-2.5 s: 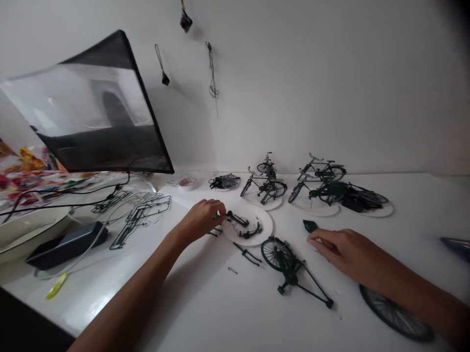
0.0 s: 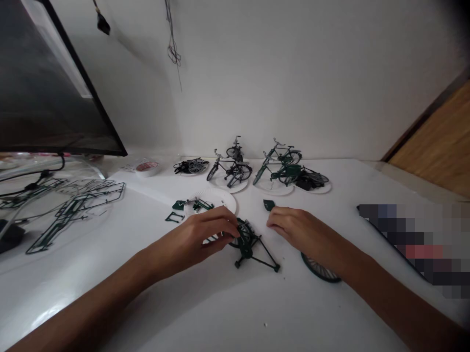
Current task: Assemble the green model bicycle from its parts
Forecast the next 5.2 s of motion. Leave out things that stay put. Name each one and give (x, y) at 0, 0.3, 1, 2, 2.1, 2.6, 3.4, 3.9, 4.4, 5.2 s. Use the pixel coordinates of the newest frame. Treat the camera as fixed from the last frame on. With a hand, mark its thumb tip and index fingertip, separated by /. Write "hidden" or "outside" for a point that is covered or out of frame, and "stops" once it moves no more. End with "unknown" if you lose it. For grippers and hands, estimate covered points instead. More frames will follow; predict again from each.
small black screwdriver: hidden hidden (291, 218) (291, 218) (291, 218) (291, 218) (291, 218) (291, 218) (282, 207) (255, 230)
tiny green pedal crank: (238, 238) (242, 248) (246, 251) (244, 251) (244, 251) stops
left hand: (231, 240)/(241, 241) (239, 250)/(247, 252) (241, 253)/(251, 252) (242, 253)/(248, 251) (242, 251)/(247, 249) (241, 249)/(245, 246) (240, 249)/(242, 246) stops
right hand: (275, 225)/(274, 237) (270, 225)/(270, 229) (257, 244)/(265, 246) (253, 249)/(264, 252) (253, 249)/(259, 251) (253, 248)/(253, 254) (252, 252)/(247, 257) (294, 205)/(302, 210) (281, 214)/(276, 206) (255, 230)/(255, 228)

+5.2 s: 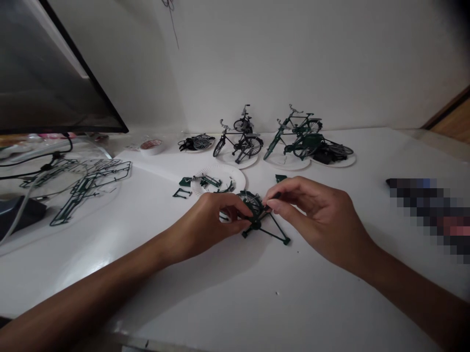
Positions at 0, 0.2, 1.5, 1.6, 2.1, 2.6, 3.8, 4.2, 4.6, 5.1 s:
small black screwdriver: (272, 199) (269, 203) (263, 212) (264, 214) (260, 213) (261, 206) (263, 208) (260, 210) (257, 210) (262, 206)
left hand: (251, 222)/(253, 219) (252, 223)/(254, 220) (251, 223)/(254, 221) (252, 223)/(253, 222) (251, 223)/(254, 222) (250, 223)/(251, 221) (249, 222)/(252, 221) (246, 231)/(252, 222) (246, 226)/(241, 227) (252, 227)/(254, 225)
right hand: (269, 203)/(270, 200) (267, 205)/(268, 202) (264, 204)/(258, 204) (263, 203)/(258, 203) (256, 201)/(259, 212) (260, 198)/(262, 211) (260, 203)/(260, 204) (265, 202)/(255, 189) (269, 203)/(251, 179) (263, 205)/(255, 185)

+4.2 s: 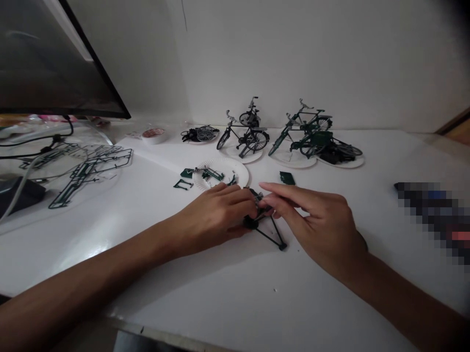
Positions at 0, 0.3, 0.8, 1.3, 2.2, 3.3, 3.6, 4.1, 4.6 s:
green model bicycle frame with rear wheel: (256, 219) (254, 217) (258, 219) (258, 218) (258, 215) (261, 214) (261, 215) (264, 206) (259, 188)
small black screwdriver: (267, 206) (264, 206) (269, 203) (266, 202) (268, 200) (265, 200) (269, 198) (300, 185) (302, 193)
left hand: (247, 227)/(254, 218) (247, 221)/(243, 222) (254, 223)/(256, 221) (253, 222)/(254, 224) (247, 221)/(251, 221) (252, 218)/(250, 221) (250, 219)/(248, 222) (252, 220)/(251, 227) (248, 210)/(259, 213)
right hand: (270, 199)/(260, 185) (275, 200)/(257, 173) (268, 201)/(261, 180) (273, 199)/(258, 177) (273, 192)/(264, 184) (272, 198)/(254, 184) (269, 195)/(265, 200) (297, 173)/(295, 186) (271, 193)/(298, 198)

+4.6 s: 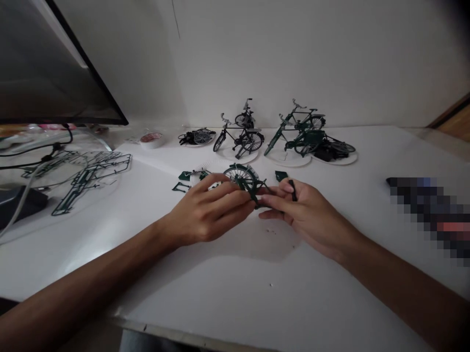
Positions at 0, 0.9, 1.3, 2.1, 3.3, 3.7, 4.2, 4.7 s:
green model bicycle frame with rear wheel: (252, 188) (253, 176) (249, 180) (250, 179) (251, 179) (248, 185) (240, 184) (239, 186)
small black screwdriver: (293, 191) (296, 189) (296, 191) (296, 197) (297, 191) (294, 191) (284, 196) (273, 203)
left hand: (242, 209)/(252, 211) (243, 194)/(242, 177) (253, 204)/(246, 201) (247, 195)/(230, 160) (248, 198)/(238, 167) (246, 184)/(255, 185) (246, 186)/(250, 186) (248, 198)/(250, 188)
right hand: (263, 192)/(289, 196) (266, 184)/(292, 193) (261, 192)/(290, 193) (266, 190)/(296, 198) (266, 189)/(296, 194) (261, 195)/(291, 198) (308, 168)/(308, 179) (270, 206)/(255, 198)

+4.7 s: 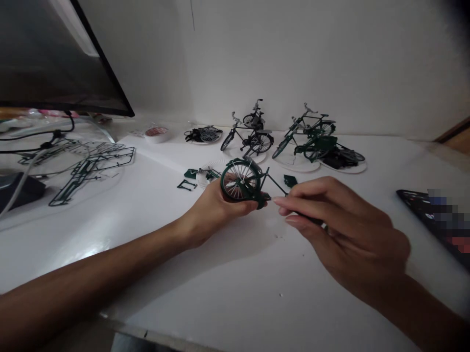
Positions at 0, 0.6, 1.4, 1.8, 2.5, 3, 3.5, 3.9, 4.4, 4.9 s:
green model bicycle frame with rear wheel: (253, 189) (251, 186) (252, 176) (254, 178) (253, 178) (258, 182) (254, 173) (253, 177) (257, 187) (260, 187)
small black screwdriver: (294, 210) (288, 211) (268, 205) (272, 208) (277, 213) (271, 209) (280, 216) (299, 199) (304, 202) (310, 201)
left hand: (262, 202)/(263, 191) (262, 202)/(259, 191) (260, 199)/(253, 171) (256, 198)/(254, 179) (255, 196)/(252, 176) (256, 203)/(258, 183) (256, 194)/(252, 170) (264, 192)/(258, 179) (266, 198)/(261, 194) (268, 200)/(261, 200)
right hand: (290, 213)/(275, 204) (283, 214)/(264, 203) (276, 215)/(279, 223) (270, 211)/(271, 232) (266, 211)/(271, 227) (270, 214)/(271, 232) (270, 199)/(281, 224) (266, 204)/(301, 216) (280, 200)/(278, 196) (278, 201)/(302, 215)

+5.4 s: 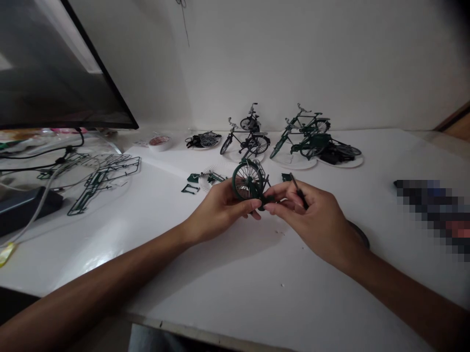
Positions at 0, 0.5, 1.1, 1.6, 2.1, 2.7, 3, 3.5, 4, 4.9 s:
green model bicycle frame with rear wheel: (256, 188) (250, 181) (241, 170) (261, 182) (268, 182) (272, 198) (267, 208) (268, 202) (280, 187) (293, 193)
small black screwdriver: (300, 194) (302, 181) (338, 194) (339, 195) (339, 195) (339, 195) (339, 195) (339, 195) hidden hidden
left hand: (264, 202)/(261, 199) (254, 192)/(252, 188) (243, 178)/(243, 171) (245, 191)/(257, 183) (246, 194)/(248, 190) (252, 208)/(263, 207) (258, 211)/(258, 208) (260, 215)/(256, 208) (210, 163)/(211, 167) (200, 177)/(206, 171)
right hand: (269, 201)/(302, 209) (282, 188)/(291, 192) (328, 181)/(341, 189) (272, 188)/(269, 179) (280, 183)/(276, 182) (279, 185)/(267, 192) (270, 195)/(258, 199) (272, 189)/(261, 197) (289, 174)/(282, 180) (291, 180)/(292, 189)

